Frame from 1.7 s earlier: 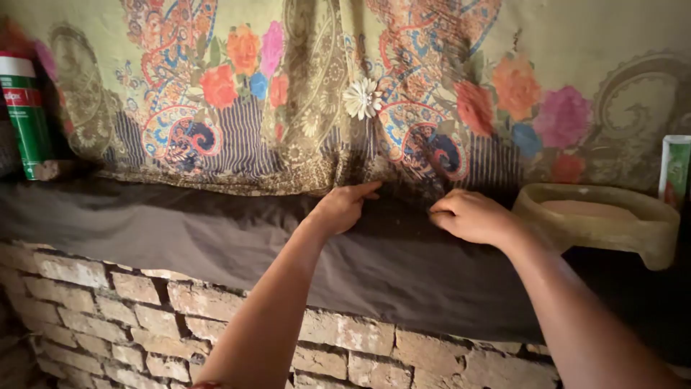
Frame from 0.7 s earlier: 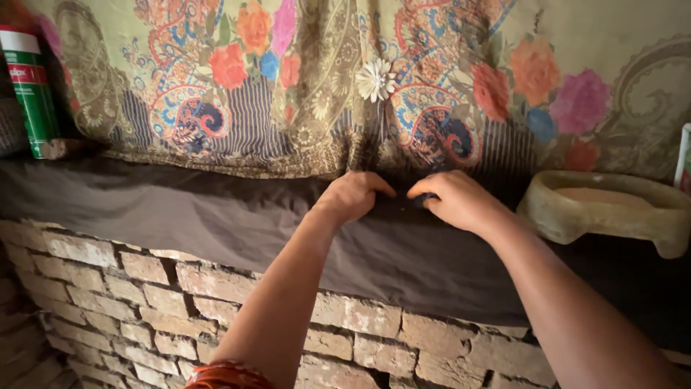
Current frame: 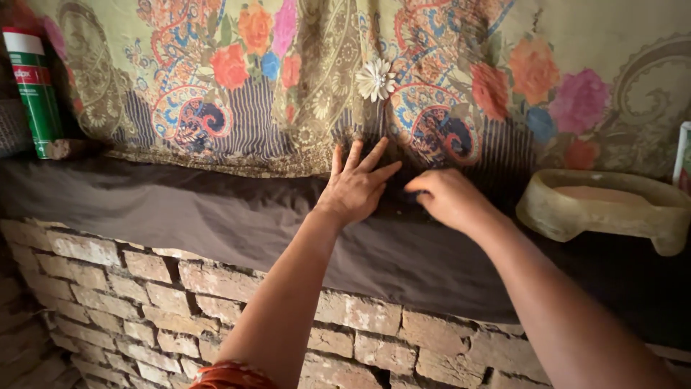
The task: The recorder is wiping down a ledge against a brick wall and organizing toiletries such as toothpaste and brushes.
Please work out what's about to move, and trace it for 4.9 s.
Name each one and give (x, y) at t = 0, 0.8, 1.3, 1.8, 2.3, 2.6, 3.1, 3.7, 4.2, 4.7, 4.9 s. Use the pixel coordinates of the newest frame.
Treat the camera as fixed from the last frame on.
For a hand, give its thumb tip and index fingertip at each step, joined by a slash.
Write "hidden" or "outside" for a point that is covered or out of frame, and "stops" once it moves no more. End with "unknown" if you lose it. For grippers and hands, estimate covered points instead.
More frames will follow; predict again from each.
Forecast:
small dark blue rag: (418, 197) (424, 198) (425, 192) (423, 191) (423, 214) (436, 199) (425, 206) (430, 234) (464, 186) (485, 187) (485, 183)
left hand: (382, 186)/(399, 163) (381, 185)/(400, 167) (380, 186)/(399, 167) (380, 187)/(399, 167) (379, 185)/(397, 165) (379, 183)/(396, 166) (380, 184)/(398, 166) (382, 185)/(398, 166) (379, 177)/(391, 158) (486, 186)/(497, 155) (494, 187)/(500, 152)
right hand: (418, 198)/(408, 188) (424, 193)/(413, 182) (426, 188)/(415, 177) (426, 187)/(413, 176) (426, 212)/(408, 204) (443, 199)/(430, 193) (425, 208)/(412, 202) (424, 227)/(408, 221) (474, 168)/(465, 155) (491, 164)/(484, 151) (493, 163)/(482, 146)

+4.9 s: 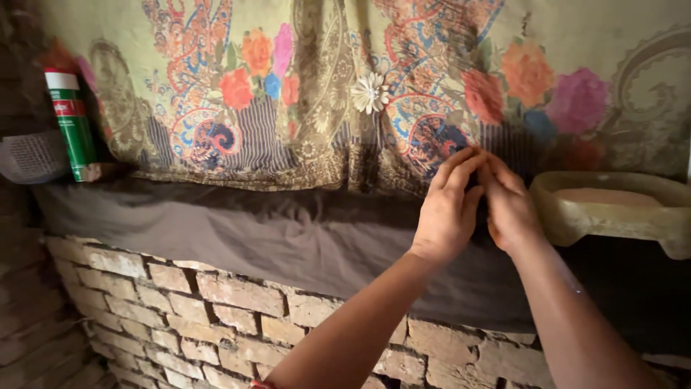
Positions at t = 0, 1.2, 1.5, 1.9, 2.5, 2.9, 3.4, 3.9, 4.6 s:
small dark blue rag: (475, 186) (411, 218) (402, 213) (367, 213) (312, 213) (281, 213) hidden hidden (224, 210)
left hand: (478, 189)/(481, 155) (396, 228)/(408, 201) (375, 238)/(400, 208) (329, 227)/(359, 202) (305, 217)/(329, 199) (270, 216)/(292, 185) (275, 216)/(296, 201) (249, 215)/(272, 196) (208, 210)/(236, 195)
right hand: (485, 166)/(475, 150) (411, 232)/(419, 205) (409, 242)/(422, 201) (406, 244)/(419, 201) (344, 232)/(363, 196) (325, 224)/(336, 191) (281, 240)/(295, 177) (280, 249)/(301, 195) (277, 250)/(297, 194)

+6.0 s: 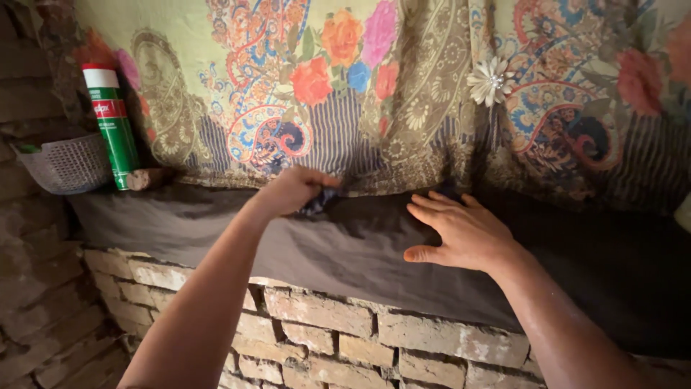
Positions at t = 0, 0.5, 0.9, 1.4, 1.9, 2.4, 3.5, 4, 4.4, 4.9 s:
small dark blue rag: (318, 200) (329, 191) (337, 204) (352, 201) (363, 210) (369, 213) (381, 214) (338, 208) (336, 215) (385, 245)
left hand: (311, 192)/(332, 184) (320, 183)/(337, 174) (329, 201)/(346, 193) (354, 207)/(359, 190) (360, 215)/(373, 201) (351, 215)/(365, 198) (375, 214)/(386, 200) (336, 213)/(346, 202) (333, 213)/(338, 201) (387, 245)/(397, 229)
right hand: (406, 264)/(413, 203) (407, 264)/(413, 206) (409, 266)/(414, 206) (412, 268)/(414, 209) (412, 268)/(412, 212) (412, 268)/(409, 211) (412, 267)/(410, 208) (411, 267)/(409, 213) (412, 268)/(410, 213) (420, 232)/(419, 179)

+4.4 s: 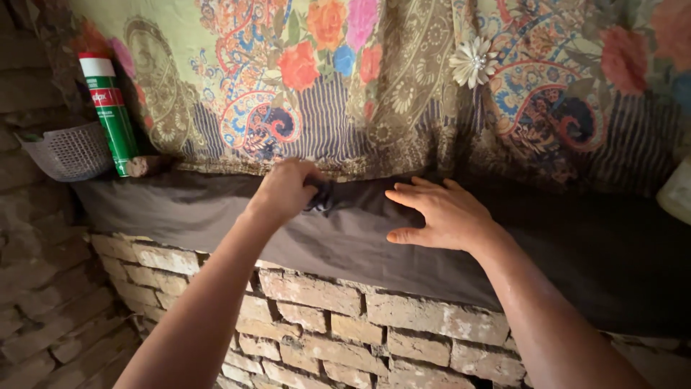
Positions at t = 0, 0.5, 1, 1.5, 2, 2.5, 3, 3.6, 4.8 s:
small dark blue rag: (320, 196) (365, 223) (422, 199) (615, 171) (580, 182) (551, 191) (616, 183) (657, 208) (639, 222)
left hand: (317, 194)/(322, 182) (366, 223)/(377, 207) (419, 146)/(423, 137) (465, 134)/(461, 128) (520, 181)/(520, 161) (554, 211)/(538, 163) (575, 216)/(559, 169) (602, 247)/(575, 178) (585, 259)/(569, 175)
right hand: (391, 244)/(391, 192) (398, 209)/(397, 157) (431, 193)/(423, 175) (635, 115)/(628, 111) (531, 199)/(538, 156) (559, 218)/(556, 186) (616, 213)/(620, 192) (658, 220)/(652, 200) (670, 217)/(638, 215)

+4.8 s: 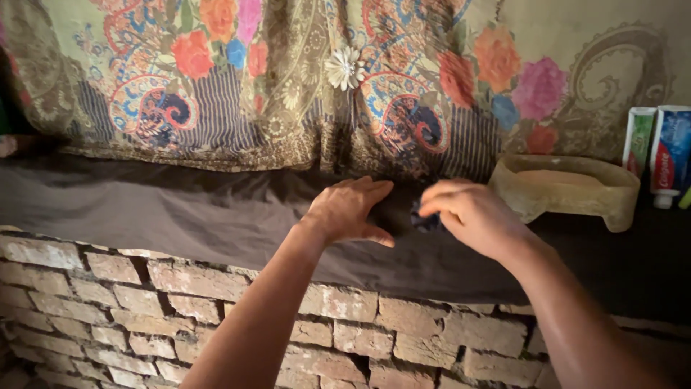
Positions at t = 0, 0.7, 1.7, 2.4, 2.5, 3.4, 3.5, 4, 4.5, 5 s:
small dark blue rag: (425, 217) (400, 212) (557, 186) (456, 174) (445, 173) (466, 196) (461, 199) (459, 202) (464, 205) (462, 213)
left hand: (392, 247)/(390, 179) (390, 248)/(390, 180) (414, 221)/(409, 173) (409, 182)/(416, 170) (406, 182)/(413, 171) (404, 182)/(410, 174) (405, 182)/(411, 173) (410, 190)/(418, 180) stops
right hand: (443, 213)/(425, 212) (419, 226)/(401, 221) (584, 195)/(562, 173) (472, 172)/(459, 158) (451, 172)/(448, 155) (458, 168)/(439, 164) (456, 175)/(437, 172) (450, 180)/(435, 177) (459, 179)/(439, 175) (459, 191)/(437, 187)

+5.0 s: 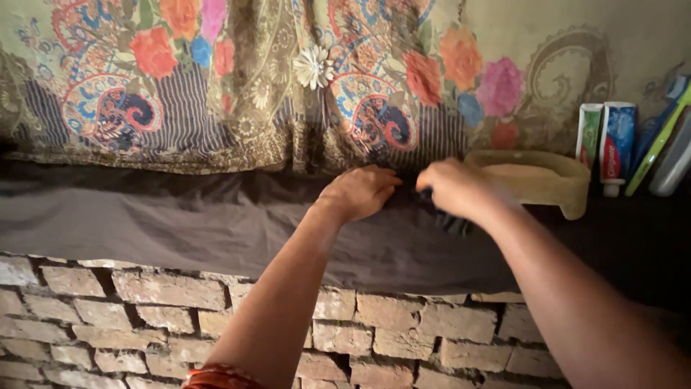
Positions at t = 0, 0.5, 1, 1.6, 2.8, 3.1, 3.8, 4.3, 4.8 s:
small dark blue rag: (445, 213) (449, 195) (449, 199) (448, 203) (468, 206) (451, 193) hidden hidden hidden
left hand: (392, 191)/(400, 182) (393, 190)/(400, 181) (394, 190)/(399, 182) (395, 190)/(400, 184) (429, 203)/(441, 175) (460, 218)/(442, 164) (399, 197)/(417, 175) (430, 220)/(451, 195) (431, 235)/(452, 204)
right hand: (441, 191)/(419, 187) (452, 173)/(430, 170) (441, 173)/(436, 184) (447, 180)/(431, 184) (472, 192)/(468, 174) (482, 205)/(450, 168) (541, 189)/(549, 164) (533, 191)/(543, 166) (530, 191)/(541, 165)

